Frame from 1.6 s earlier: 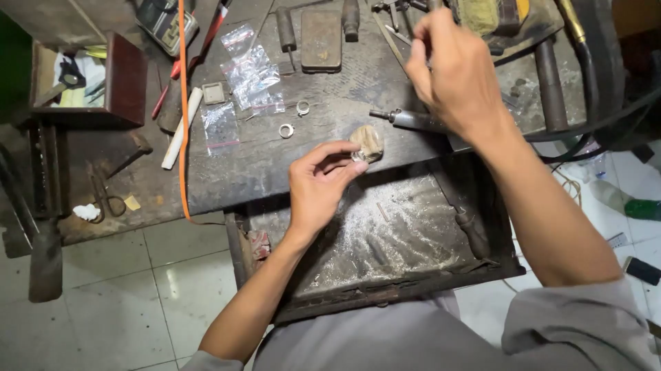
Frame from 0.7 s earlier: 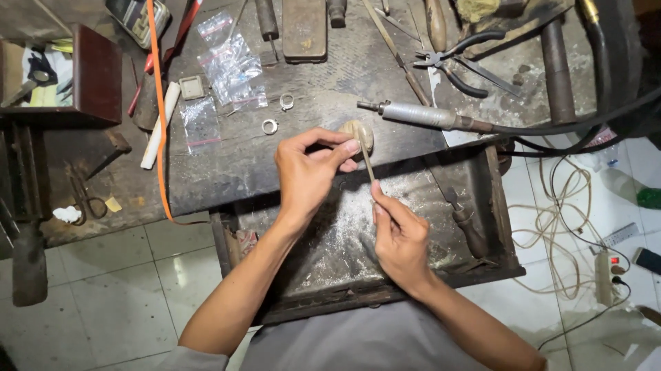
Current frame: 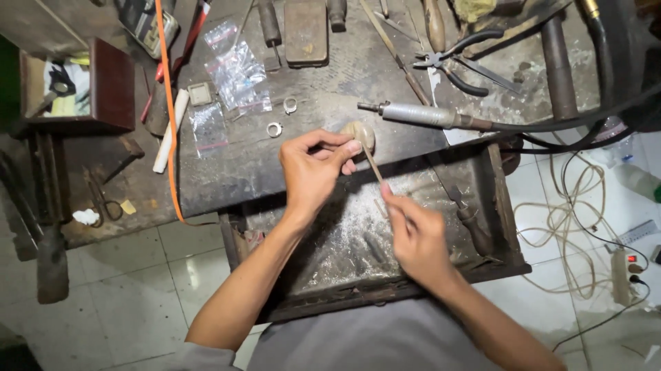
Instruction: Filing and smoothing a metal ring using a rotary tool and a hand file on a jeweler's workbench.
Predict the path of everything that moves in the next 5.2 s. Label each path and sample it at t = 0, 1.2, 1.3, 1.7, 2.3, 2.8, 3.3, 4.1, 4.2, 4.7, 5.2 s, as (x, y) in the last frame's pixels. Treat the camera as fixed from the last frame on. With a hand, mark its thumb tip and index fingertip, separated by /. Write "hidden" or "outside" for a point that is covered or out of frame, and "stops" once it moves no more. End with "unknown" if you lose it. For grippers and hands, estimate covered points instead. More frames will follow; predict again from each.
silver ring: (358, 145) (360, 146) (358, 146) (356, 144) (359, 145) (359, 147) (358, 145) (357, 146) (356, 137) (369, 112) (367, 113)
red-handled needle file: (377, 173) (383, 174) (364, 144) (362, 135) (378, 178) (369, 143) (369, 137) (407, 55) stops
silver rotary tool handpiece: (420, 115) (420, 115) (420, 115) (420, 115) (420, 115) (420, 115) (420, 115) (412, 114) (416, 105) (431, 125) (416, 127)
left hand: (360, 144)/(351, 135) (359, 144)/(349, 140) (360, 143)/(348, 139) (361, 144)/(349, 138) (360, 142)/(350, 137) (361, 144)/(351, 138) (357, 144)/(347, 136) (354, 141)/(353, 132) (354, 133)/(352, 122) (369, 109)/(371, 94) (367, 108)/(369, 98)
right hand: (390, 211)/(379, 198) (388, 184)/(373, 174) (379, 169)/(362, 160) (375, 166)/(359, 155) (383, 224)/(371, 211) (374, 178)/(360, 166) (380, 155)/(362, 146) (405, 120)/(407, 102) (409, 110)/(414, 94) (414, 128)/(414, 115) (406, 128)/(405, 116)

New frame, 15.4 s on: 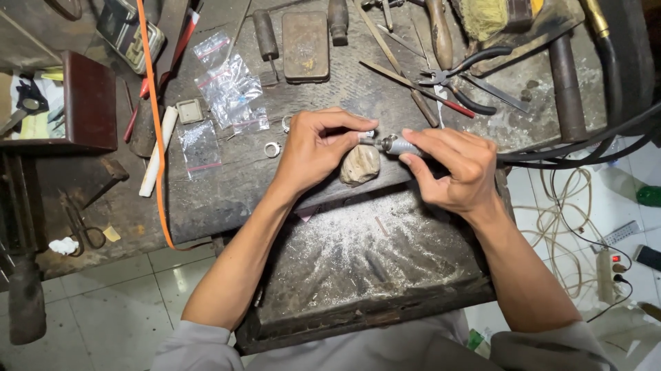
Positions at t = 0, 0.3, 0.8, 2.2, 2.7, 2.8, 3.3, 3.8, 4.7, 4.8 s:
silver rotary tool handpiece: (415, 147) (415, 149) (418, 145) (418, 144) (416, 147) (418, 145) (420, 147) (433, 144) stops
right hand: (402, 149)/(403, 136) (403, 152)/(402, 139) (405, 149)/(407, 135) (405, 149)/(406, 135) (403, 152)/(404, 138) (403, 150)/(406, 136) (405, 150)/(408, 136) (420, 145)/(422, 127) (417, 147)/(418, 131) (417, 146)/(418, 132)

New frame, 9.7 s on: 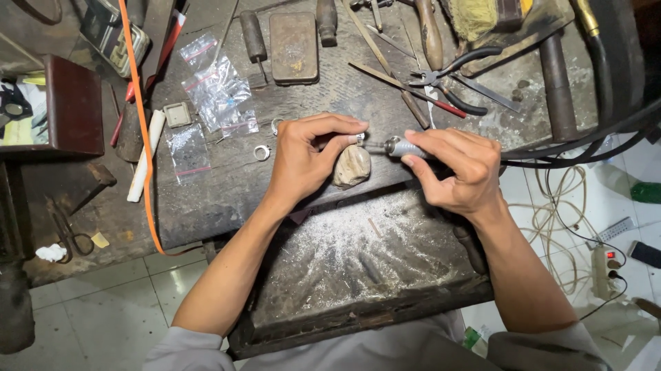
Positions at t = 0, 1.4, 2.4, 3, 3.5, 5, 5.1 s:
silver ring: (360, 137) (361, 138) (361, 137) (362, 136) (363, 137) (354, 126) (353, 125)
silver rotary tool handpiece: (418, 149) (419, 147) (418, 148) (417, 149) (416, 147) (414, 136) (413, 136)
left hand: (357, 136)/(364, 130) (359, 135)/(365, 131) (359, 135)/(365, 130) (358, 136)/(366, 130) (358, 135)/(367, 131) (361, 135)/(358, 110) (362, 135)/(358, 110)
right hand: (404, 151)/(405, 139) (405, 149)/(406, 137) (404, 150)/(404, 138) (403, 151)/(404, 139) (403, 151)/(404, 137) (399, 138)/(403, 126) (399, 139)/(402, 125)

